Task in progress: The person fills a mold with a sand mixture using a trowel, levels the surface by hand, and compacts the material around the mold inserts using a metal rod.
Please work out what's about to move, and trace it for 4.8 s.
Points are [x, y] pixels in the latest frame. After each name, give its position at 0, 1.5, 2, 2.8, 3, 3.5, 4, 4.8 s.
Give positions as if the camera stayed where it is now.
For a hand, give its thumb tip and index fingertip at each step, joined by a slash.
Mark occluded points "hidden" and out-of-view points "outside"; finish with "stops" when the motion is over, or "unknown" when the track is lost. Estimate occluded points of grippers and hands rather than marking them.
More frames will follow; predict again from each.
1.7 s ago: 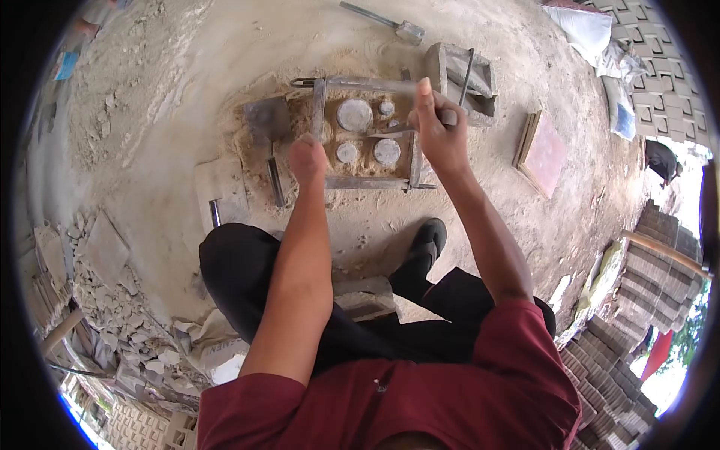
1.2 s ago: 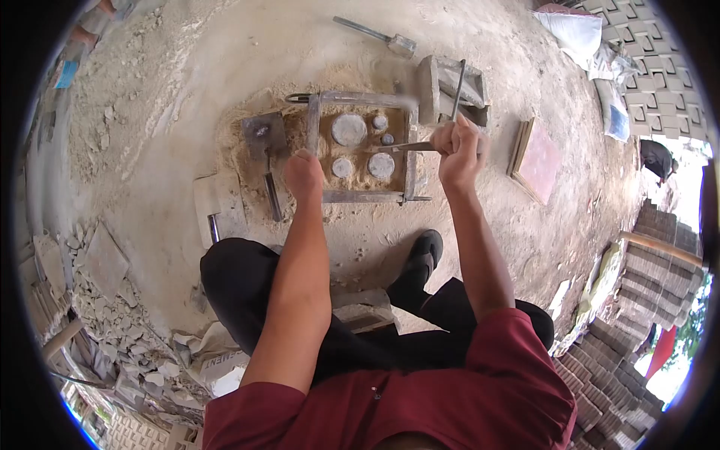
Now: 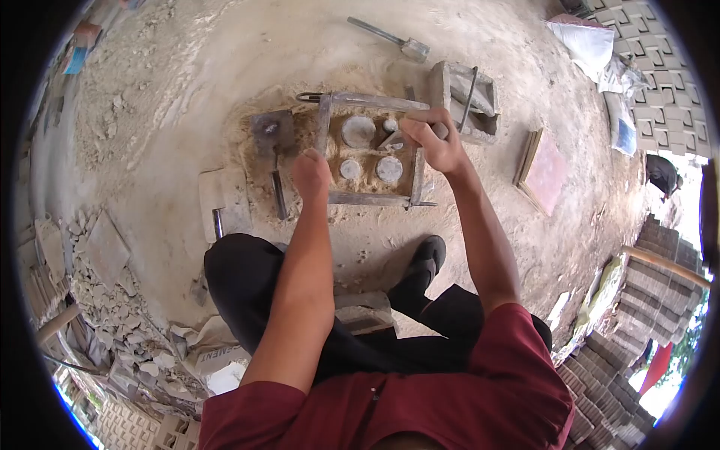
T-headed metal tamping rod: [409, 133] [411, 105] [417, 96] [442, 116] [441, 121] [440, 116] [427, 125] [425, 90]
right hand: [407, 124]/[401, 133] [438, 56]/[428, 96] [422, 56]/[429, 91] [473, 83]/[459, 113] [480, 93]/[459, 115] [478, 81]/[454, 109] [462, 92]/[444, 121] [458, 51]/[441, 72]

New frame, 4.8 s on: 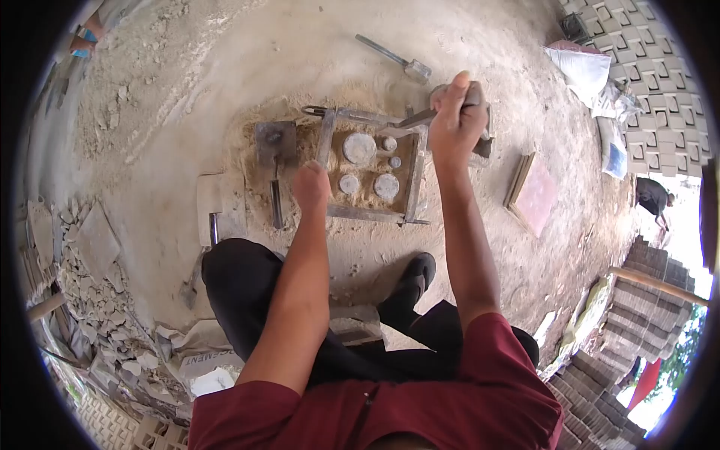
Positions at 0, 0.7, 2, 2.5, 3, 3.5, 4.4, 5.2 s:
T-headed metal tamping rod: [431, 114] [406, 99] [366, 113] [412, 124] [434, 140] [436, 139] [428, 208] [416, 204]
right hand: [464, 80]/[447, 98] [422, 60]/[417, 79] [371, 84]/[378, 88] [415, 97]/[415, 110] [441, 117]/[441, 132] [447, 115]/[434, 136] [455, 185]/[430, 205] [427, 186]/[417, 190]

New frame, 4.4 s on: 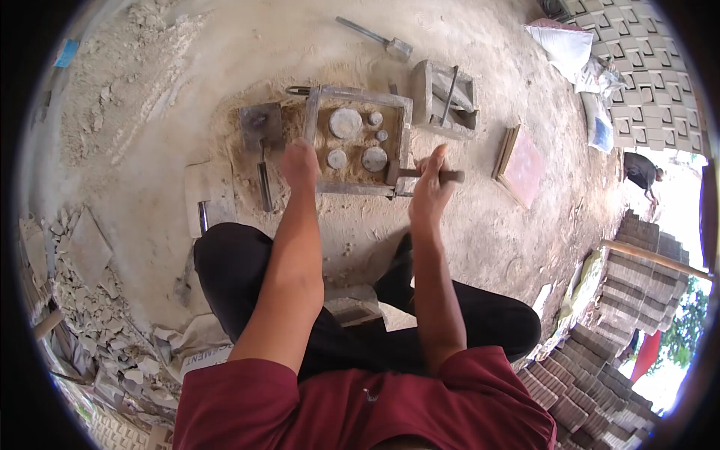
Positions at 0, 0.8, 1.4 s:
left hand: [300, 139]/[300, 151] [299, 139]/[301, 151] [290, 157]/[296, 166]
right hand: [444, 148]/[420, 171] [416, 149]/[406, 154] [439, 146]/[425, 176]

